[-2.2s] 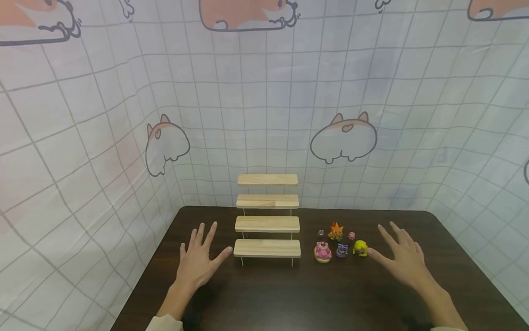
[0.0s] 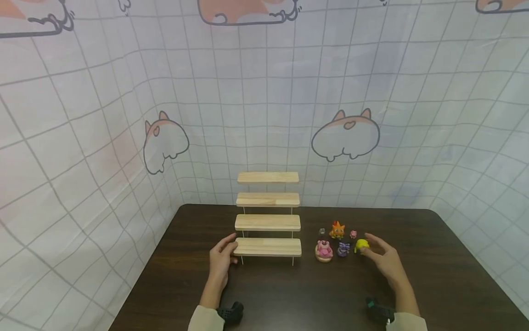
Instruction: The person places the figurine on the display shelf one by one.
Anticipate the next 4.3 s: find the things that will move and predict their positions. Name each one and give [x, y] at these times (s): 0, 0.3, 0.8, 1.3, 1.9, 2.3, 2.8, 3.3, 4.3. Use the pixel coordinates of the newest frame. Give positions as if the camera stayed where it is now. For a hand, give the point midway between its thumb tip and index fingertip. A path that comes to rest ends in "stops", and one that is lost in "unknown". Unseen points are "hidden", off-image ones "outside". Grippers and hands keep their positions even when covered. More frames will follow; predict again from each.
yellow figurine: [361, 246] [362, 245] [360, 246] [361, 244] [362, 240] [363, 237] [365, 233] [358, 230] [328, 230]
right hand: [358, 237] [357, 240] [356, 240] [355, 239] [358, 233] [359, 230] [360, 227] [354, 224] [325, 224]

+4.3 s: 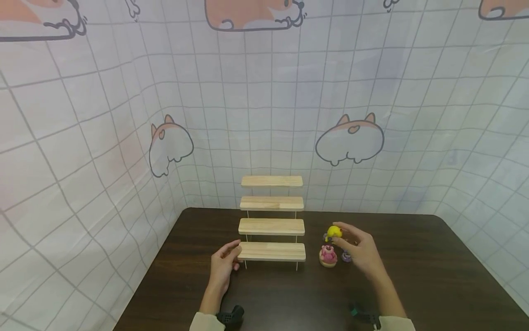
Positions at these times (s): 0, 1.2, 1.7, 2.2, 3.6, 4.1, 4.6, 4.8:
yellow figurine: [333, 234] [280, 241] [267, 225] [259, 220] [251, 218] stops
right hand: [330, 228] [276, 236] [265, 220] [256, 214] [249, 212] [250, 213] [257, 214] [266, 219]

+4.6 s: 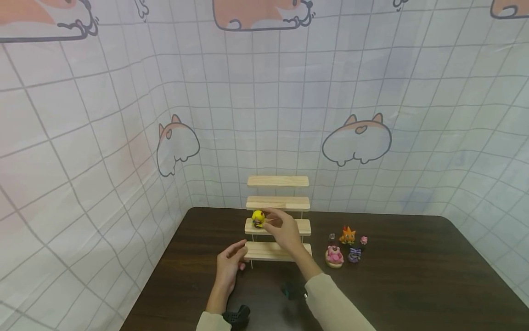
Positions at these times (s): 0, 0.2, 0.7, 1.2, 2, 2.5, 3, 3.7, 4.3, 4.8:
purple figurine with black ears: [355, 255] [355, 255] [355, 255] [355, 255] [355, 255] [355, 255] [355, 253] [356, 251] [355, 246] [355, 243]
right hand: [263, 214] [272, 218] [306, 231] [342, 226] [358, 234] [352, 241] [349, 246] [349, 243] [349, 238] [348, 235]

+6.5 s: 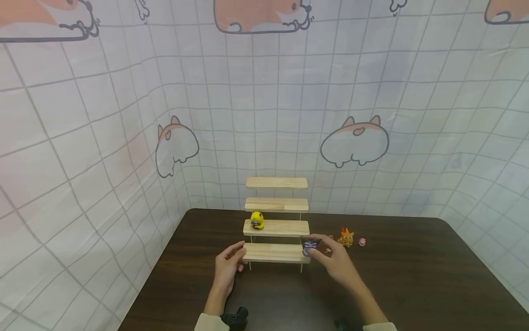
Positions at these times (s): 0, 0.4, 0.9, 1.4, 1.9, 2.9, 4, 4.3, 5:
purple figurine with black ears: [310, 247] [297, 245] [286, 227] [279, 221] stops
right hand: [305, 241] [293, 238] [283, 220] [276, 215] [275, 214] [275, 214] [289, 219] [309, 225] [333, 235]

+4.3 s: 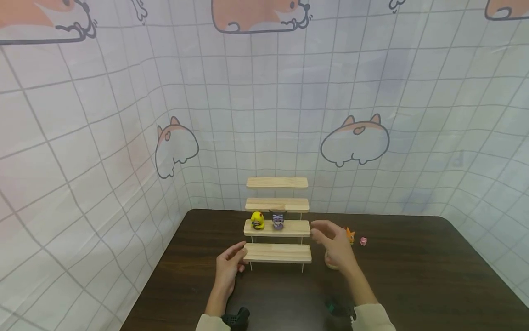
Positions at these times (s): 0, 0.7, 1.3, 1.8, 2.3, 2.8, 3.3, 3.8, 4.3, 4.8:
pink bear figurine on round base: [331, 262] [331, 262] [331, 262] [334, 257] [334, 257] [334, 257] [334, 254] [333, 251] [331, 247] [322, 243]
right hand: [309, 224] [334, 235] [332, 246] [330, 252] [329, 252] [329, 252] [330, 249] [329, 247] [327, 242] [319, 239]

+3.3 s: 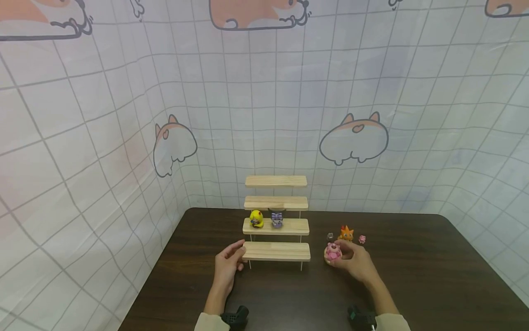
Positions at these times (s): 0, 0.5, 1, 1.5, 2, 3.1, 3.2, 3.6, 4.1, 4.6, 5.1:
pink bear figurine on round base: [333, 253] [332, 249] [329, 245] [321, 241] [309, 235] [299, 223] stops
right hand: [329, 248] [328, 245] [326, 240] [318, 237] [306, 231] [296, 220] [296, 220] [296, 219] [298, 218] [308, 221] [336, 233]

